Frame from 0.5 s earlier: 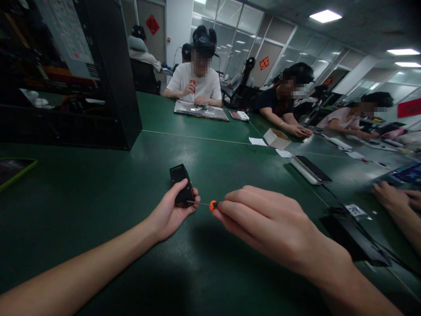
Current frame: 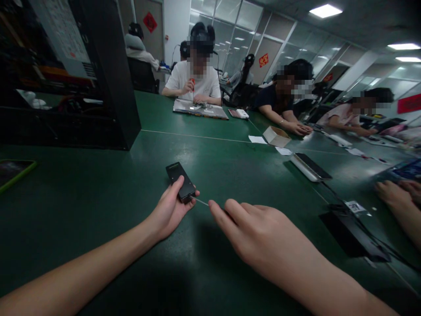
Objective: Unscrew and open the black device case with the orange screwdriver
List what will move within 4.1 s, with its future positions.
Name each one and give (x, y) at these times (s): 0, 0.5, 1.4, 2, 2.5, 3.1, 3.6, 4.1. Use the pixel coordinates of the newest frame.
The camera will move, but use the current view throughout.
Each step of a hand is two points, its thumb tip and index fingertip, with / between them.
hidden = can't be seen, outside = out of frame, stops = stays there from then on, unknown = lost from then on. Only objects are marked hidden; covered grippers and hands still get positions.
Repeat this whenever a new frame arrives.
orange and black screwdriver: (208, 205) (210, 205) (205, 203) (199, 203) (207, 200) (209, 200) (211, 202) (221, 202)
black device case with green circuit board: (180, 184) (176, 183) (183, 183) (186, 183) (178, 181) (192, 189) (192, 190) (199, 193)
flat black case cover: (181, 181) (178, 180) (184, 181) (188, 181) (179, 178) (193, 186) (193, 186) (200, 188)
left hand: (184, 178)/(188, 180) (187, 179)/(181, 175) (187, 179)/(190, 180) (196, 186)/(190, 181) (186, 177)/(183, 178) (200, 189)/(196, 185) (201, 189)/(197, 188) (195, 184)/(206, 194)
right hand: (228, 218)/(214, 211) (217, 215)/(211, 212) (212, 213)/(205, 203) (212, 215)/(199, 202) (221, 213)/(208, 201) (220, 210)/(210, 198) (222, 212)/(211, 202) (225, 206)/(215, 197)

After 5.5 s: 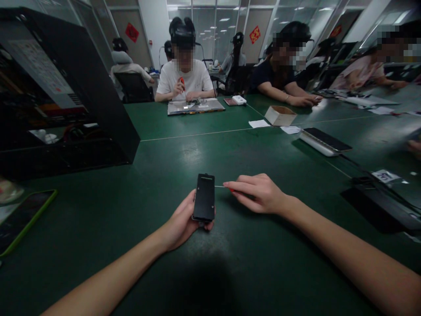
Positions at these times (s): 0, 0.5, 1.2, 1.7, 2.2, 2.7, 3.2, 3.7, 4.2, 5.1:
orange and black screwdriver: (230, 190) (220, 182) (214, 191) (225, 185) (228, 188) (231, 183) (229, 182) (231, 173) (243, 183) (243, 183)
black device case with green circuit board: (204, 200) (197, 191) (195, 188) (200, 192) (200, 191) (201, 192) (196, 188) (203, 195) (210, 195) (307, 147)
flat black case cover: (205, 197) (200, 189) (198, 188) (203, 191) (209, 193) (217, 186) (219, 188) stops
left hand: (205, 198)/(209, 199) (205, 192)/(202, 189) (204, 192)/(200, 185) (207, 194)/(207, 187) (211, 197)/(207, 186) (208, 199)/(203, 183) (197, 194)/(187, 169) (197, 198)/(199, 181) (197, 202)/(205, 193) (208, 214)/(220, 215)
right hand: (236, 194)/(223, 187) (234, 192)/(222, 180) (220, 202)/(207, 184) (222, 189)/(213, 179) (212, 200)/(219, 191) (225, 190)/(220, 183) (227, 186)/(221, 181) (234, 179)/(229, 176) (209, 206)/(204, 185) (300, 155)/(302, 148)

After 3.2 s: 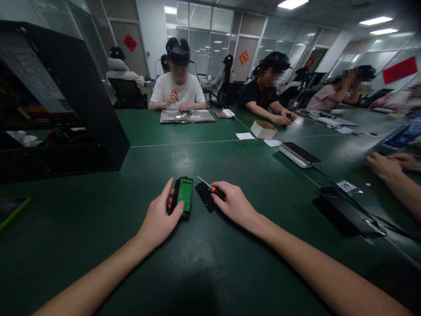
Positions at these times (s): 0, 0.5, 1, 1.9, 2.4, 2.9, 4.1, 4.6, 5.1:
orange and black screwdriver: (216, 190) (217, 182) (226, 191) stops
black device case with green circuit board: (184, 196) (189, 203) (195, 203) (284, 159) (298, 179) stops
flat black case cover: (206, 196) (209, 197) (209, 197) (209, 197) (200, 193) (202, 194) (303, 170) (299, 172) (297, 174)
left hand: (184, 202)/(175, 177) (184, 206)/(187, 189) (183, 209)/(192, 200) (194, 221)/(205, 222) (194, 223)/(205, 225) (194, 223)/(204, 227) (193, 225)/(203, 228) stops
right hand: (213, 194)/(209, 189) (220, 187)/(216, 185) (196, 214)/(192, 193) (279, 167)/(280, 161) (200, 198)/(206, 195) (201, 203)/(204, 193) (288, 167)/(295, 164) (297, 159)/(296, 160) (288, 165)/(286, 165)

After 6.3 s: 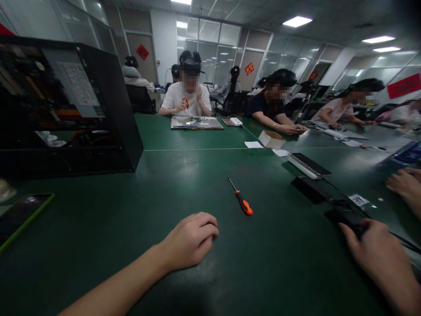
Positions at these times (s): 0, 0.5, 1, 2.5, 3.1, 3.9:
orange and black screwdriver: (241, 199) (241, 199) (241, 199) (238, 197) (261, 206) (250, 204)
black device case: (350, 219) (235, 214) (218, 214) (211, 216) stops
left hand: (210, 236)/(219, 240) (206, 217)/(208, 201) (207, 213)/(206, 199) (214, 233)/(201, 190) (217, 232)/(209, 196) (217, 232)/(209, 196)
right hand: (338, 221)/(347, 219) (239, 219)/(238, 210) (222, 230)/(219, 211) (237, 202)/(237, 197) (260, 198)/(260, 202) (245, 197)/(248, 200)

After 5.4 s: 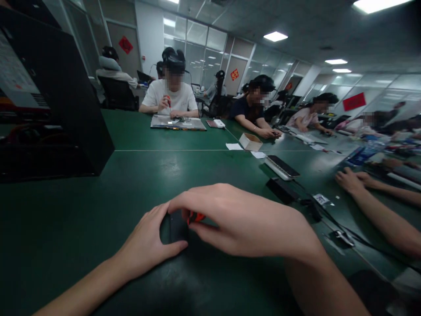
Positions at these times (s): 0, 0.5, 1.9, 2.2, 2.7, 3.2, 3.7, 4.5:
orange and black screwdriver: (193, 217) (196, 210) (182, 200) (181, 198) (179, 203) (179, 202) (181, 207) (172, 221)
black device case: (177, 227) (176, 223) (178, 226) (178, 226) (179, 226) (178, 226) (178, 237) (178, 238)
left hand: (185, 240)/(181, 203) (179, 234)/(175, 203) (184, 245)/(180, 205) (184, 244)/(180, 204) (185, 245)/(181, 205) (184, 243)/(181, 205) (186, 262)/(181, 213) (181, 260)/(182, 213)
right hand: (190, 228)/(170, 220) (194, 213)/(166, 205) (173, 201)/(168, 196) (173, 201)/(166, 195) (169, 202)/(163, 197) (173, 200)/(162, 197) (177, 207)/(162, 203) (171, 221)/(160, 221)

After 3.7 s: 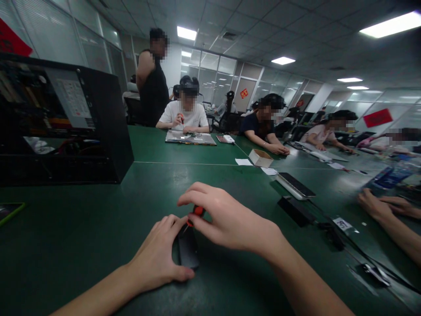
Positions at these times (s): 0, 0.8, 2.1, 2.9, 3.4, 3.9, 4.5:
orange and black screwdriver: (195, 216) (187, 227) hidden (225, 255) (226, 250) (225, 250) (209, 257)
black device case: (187, 248) (187, 249) (183, 256) (184, 245) stops
left hand: (194, 275)/(192, 225) (189, 273)/(192, 224) (188, 267)/(197, 234) (195, 273)/(194, 235) (194, 269)/(193, 237) (193, 268)/(193, 237) (192, 263)/(193, 240)
right hand: (192, 216)/(179, 211) (186, 228)/(176, 227) (191, 243)/(180, 247) (228, 258)/(233, 270) (227, 254)/(229, 265) (227, 254)/(230, 266) (228, 268)/(223, 278)

